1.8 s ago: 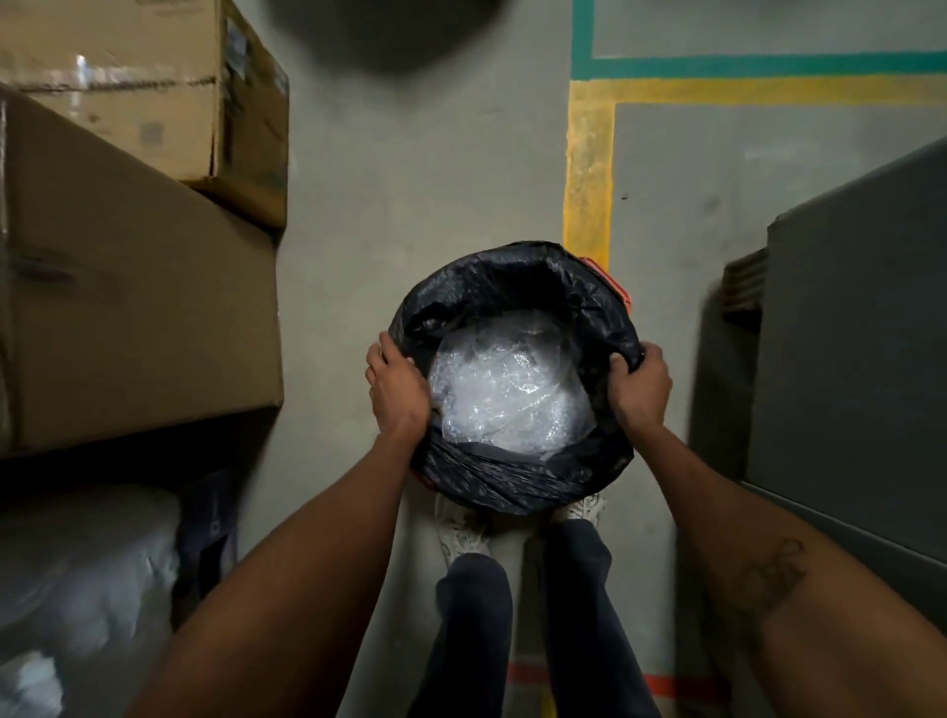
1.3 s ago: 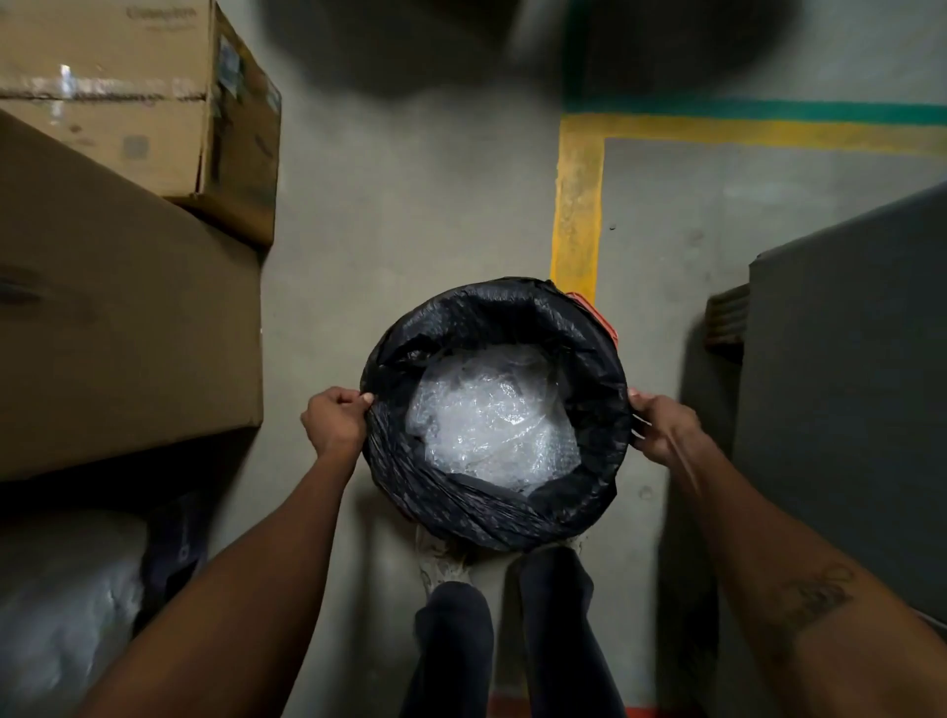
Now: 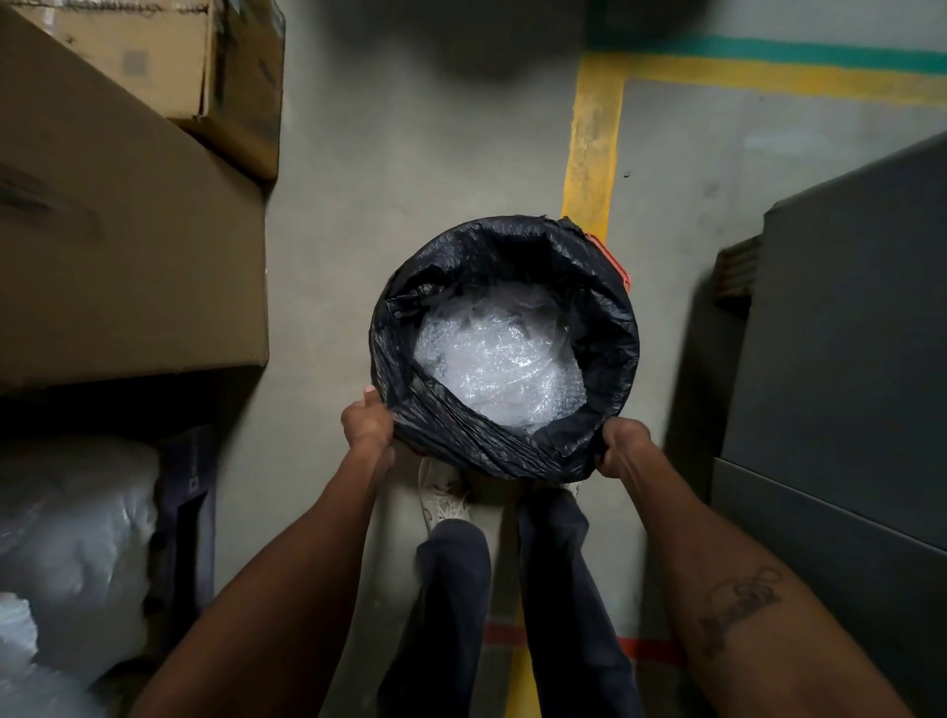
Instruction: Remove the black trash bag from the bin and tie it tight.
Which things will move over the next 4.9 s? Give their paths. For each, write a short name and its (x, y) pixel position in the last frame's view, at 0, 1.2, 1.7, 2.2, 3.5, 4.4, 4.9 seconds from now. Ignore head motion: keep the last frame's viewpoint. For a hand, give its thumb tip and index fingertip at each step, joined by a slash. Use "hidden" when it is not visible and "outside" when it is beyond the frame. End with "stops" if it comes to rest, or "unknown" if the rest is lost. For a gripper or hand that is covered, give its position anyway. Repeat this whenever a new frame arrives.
black trash bag: (503, 349) (506, 354) (510, 341) (507, 338) (498, 329) (495, 317) (498, 311)
left hand: (370, 384)/(390, 406) (488, 457)/(498, 442) (487, 433)/(487, 421) (559, 439)/(550, 400) (567, 409)/(568, 409) (583, 337)/(582, 328) (575, 335)/(590, 323)
right hand: (588, 429)/(590, 419) (546, 476)/(548, 473) (599, 388)/(602, 390) (550, 419)/(556, 403) (557, 343)/(591, 325) (587, 329)/(585, 321) (585, 334)/(582, 315)

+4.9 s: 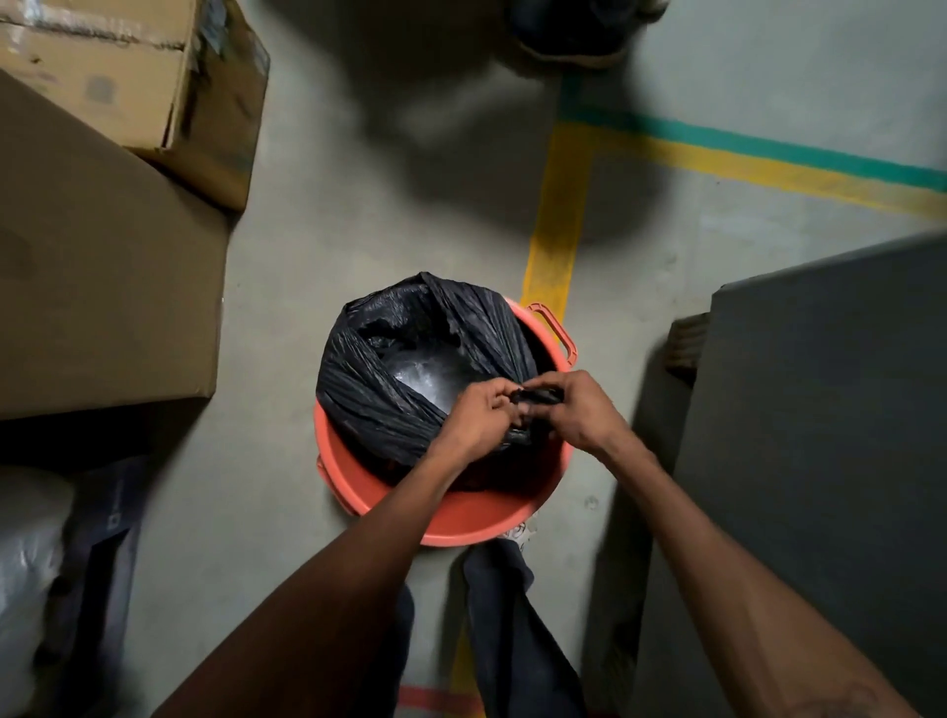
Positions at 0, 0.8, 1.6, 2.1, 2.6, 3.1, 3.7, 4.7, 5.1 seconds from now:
black trash bag: (436, 380) (432, 366) (430, 391) (432, 400) (433, 402) (443, 401) (442, 399) (437, 396) (433, 405)
left hand: (512, 410)/(526, 401) (509, 338)/(516, 335) (486, 346)/(502, 340) (466, 364)/(463, 361) (446, 359)/(453, 360) (396, 369)/(417, 349) (421, 377)/(429, 355) (418, 387)/(431, 382) (456, 400)/(455, 365)
right hand: (521, 411)/(521, 391) (509, 340)/(520, 330) (498, 354)/(499, 328) (476, 323)/(472, 354) (472, 351)/(480, 320) (491, 352)/(496, 353) (496, 361)/(490, 363) (468, 350)/(468, 354) (432, 383)/(438, 357)

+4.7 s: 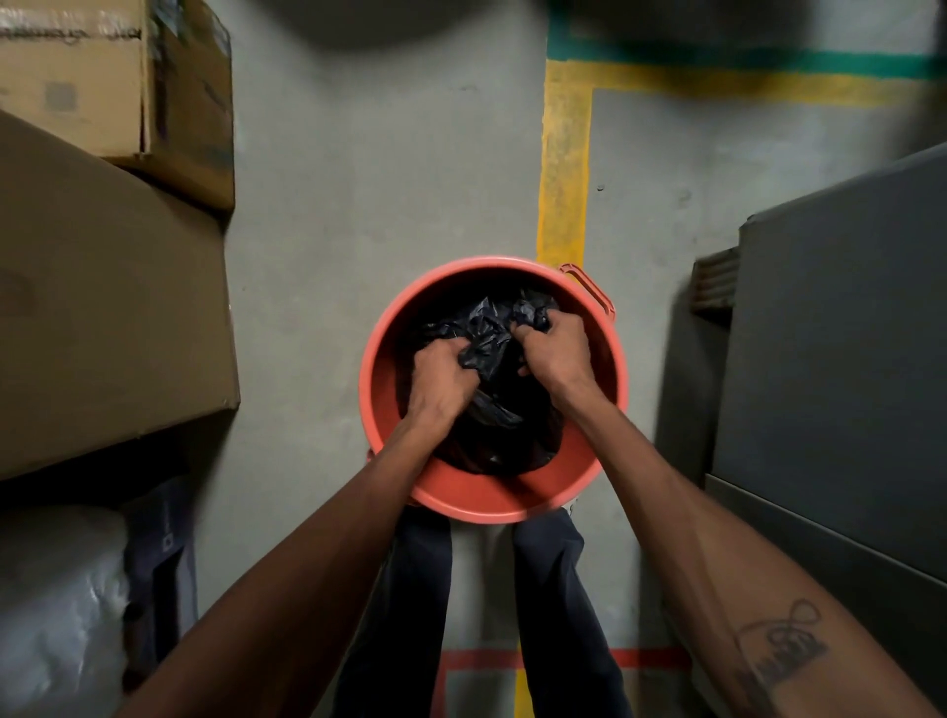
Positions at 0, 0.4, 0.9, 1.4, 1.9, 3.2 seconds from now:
left hand: (468, 371)/(479, 364) (510, 379)/(500, 343) (445, 291)/(467, 285) (532, 387)/(535, 359) (524, 394)/(520, 399) (501, 413)/(519, 400)
right hand: (513, 326)/(513, 330) (484, 365)/(484, 338) (544, 359)/(535, 341) (609, 351)/(611, 339) (591, 311)/(553, 321) (584, 369)/(584, 361)

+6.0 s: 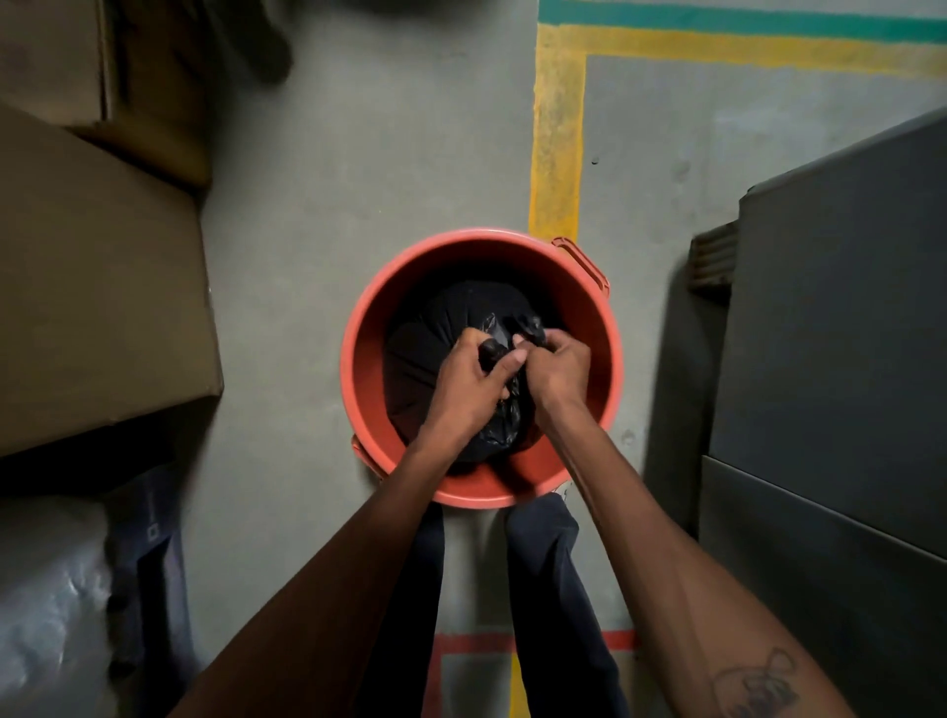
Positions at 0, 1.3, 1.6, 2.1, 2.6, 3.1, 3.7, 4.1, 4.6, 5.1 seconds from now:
left hand: (524, 355)/(499, 356) (475, 312)/(470, 315) (453, 284)/(438, 297) (397, 288)/(392, 295) (455, 338)/(439, 319) (427, 336)/(437, 341) (454, 324)/(457, 332) (504, 371)/(465, 367) (519, 360)/(490, 349) (441, 328)/(454, 341)
right hand: (508, 330)/(521, 341) (491, 347)/(482, 335) (491, 386)/(487, 393) (531, 416)/(536, 431) (570, 347)/(554, 356) (531, 341)/(521, 355) (525, 349)/(524, 350) (503, 400)/(509, 392) (501, 398)/(517, 420) (489, 391)/(502, 398)

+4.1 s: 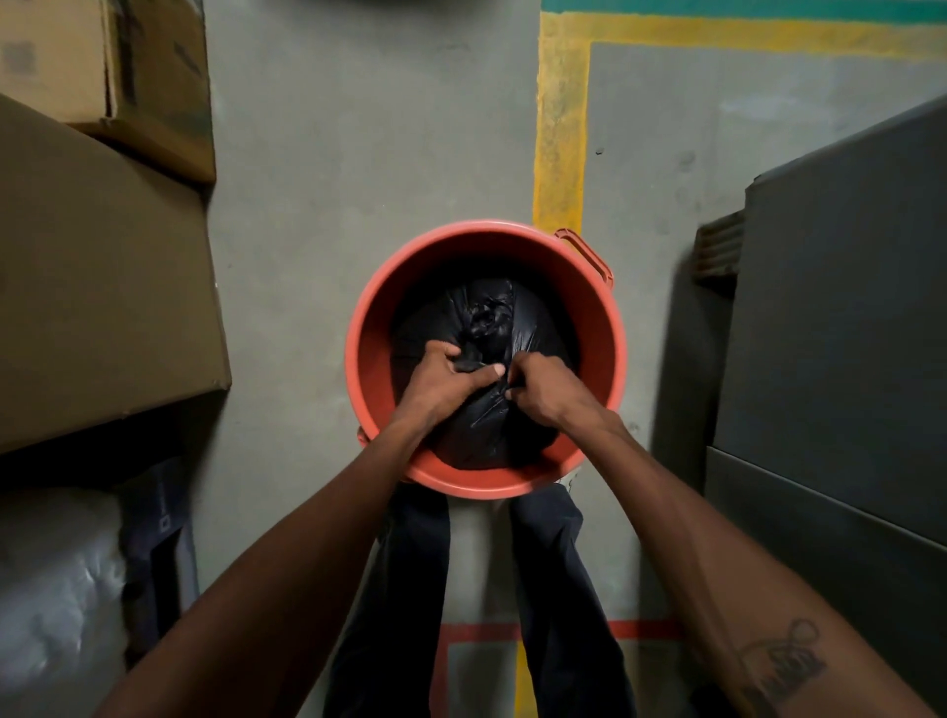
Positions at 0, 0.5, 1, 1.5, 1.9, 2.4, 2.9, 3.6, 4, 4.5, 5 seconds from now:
black trash bag: (482, 370) (483, 367) (480, 364) (488, 360) (485, 364) (480, 360) (466, 362) (468, 370) (458, 355) (452, 366) (423, 391)
left hand: (507, 363)/(469, 360) (522, 352)/(493, 341) (445, 321)/(457, 334) (448, 316)/(461, 331) (488, 342)/(479, 333) (479, 358)/(473, 342) (363, 384)/(381, 334) (371, 397)/(347, 328) (359, 371)/(324, 302) (356, 397)/(327, 343) (339, 418)/(321, 367)
right hand: (506, 392)/(512, 384) (504, 391)/(521, 412) (493, 383)/(505, 391) (519, 385)/(529, 395) (484, 403)/(519, 333) (496, 368)/(496, 365) (485, 365)/(495, 367) (481, 363)/(491, 367) (471, 342)/(481, 348) (468, 327)/(480, 335) (459, 354)/(473, 358)

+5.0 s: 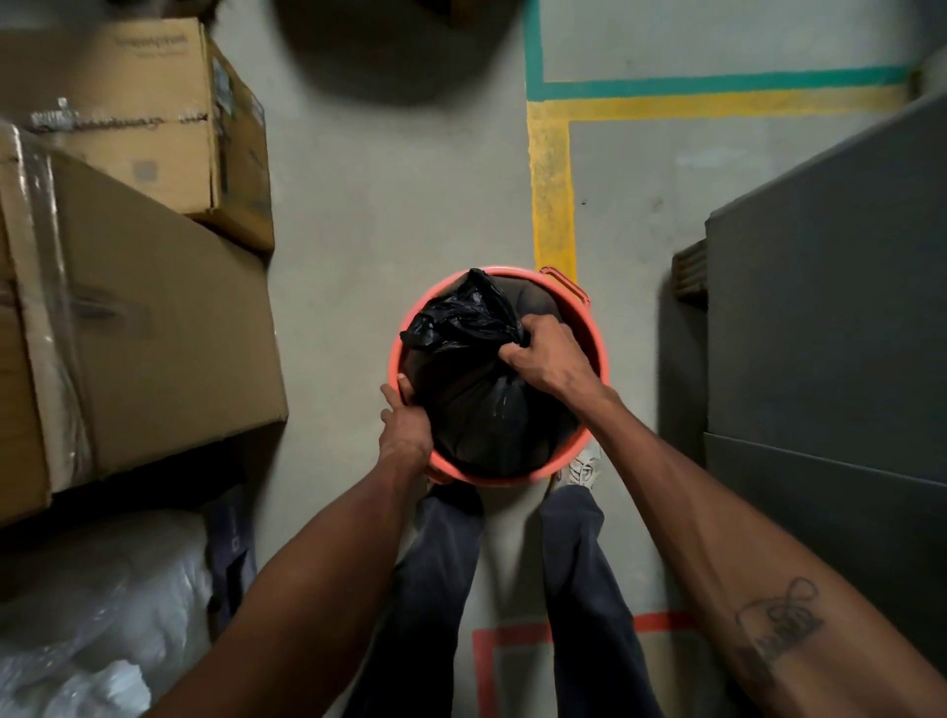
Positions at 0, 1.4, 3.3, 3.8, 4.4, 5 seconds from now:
black trash bag: (482, 378) outside outside outside outside outside
red plastic bin: (497, 376) (466, 329) stops

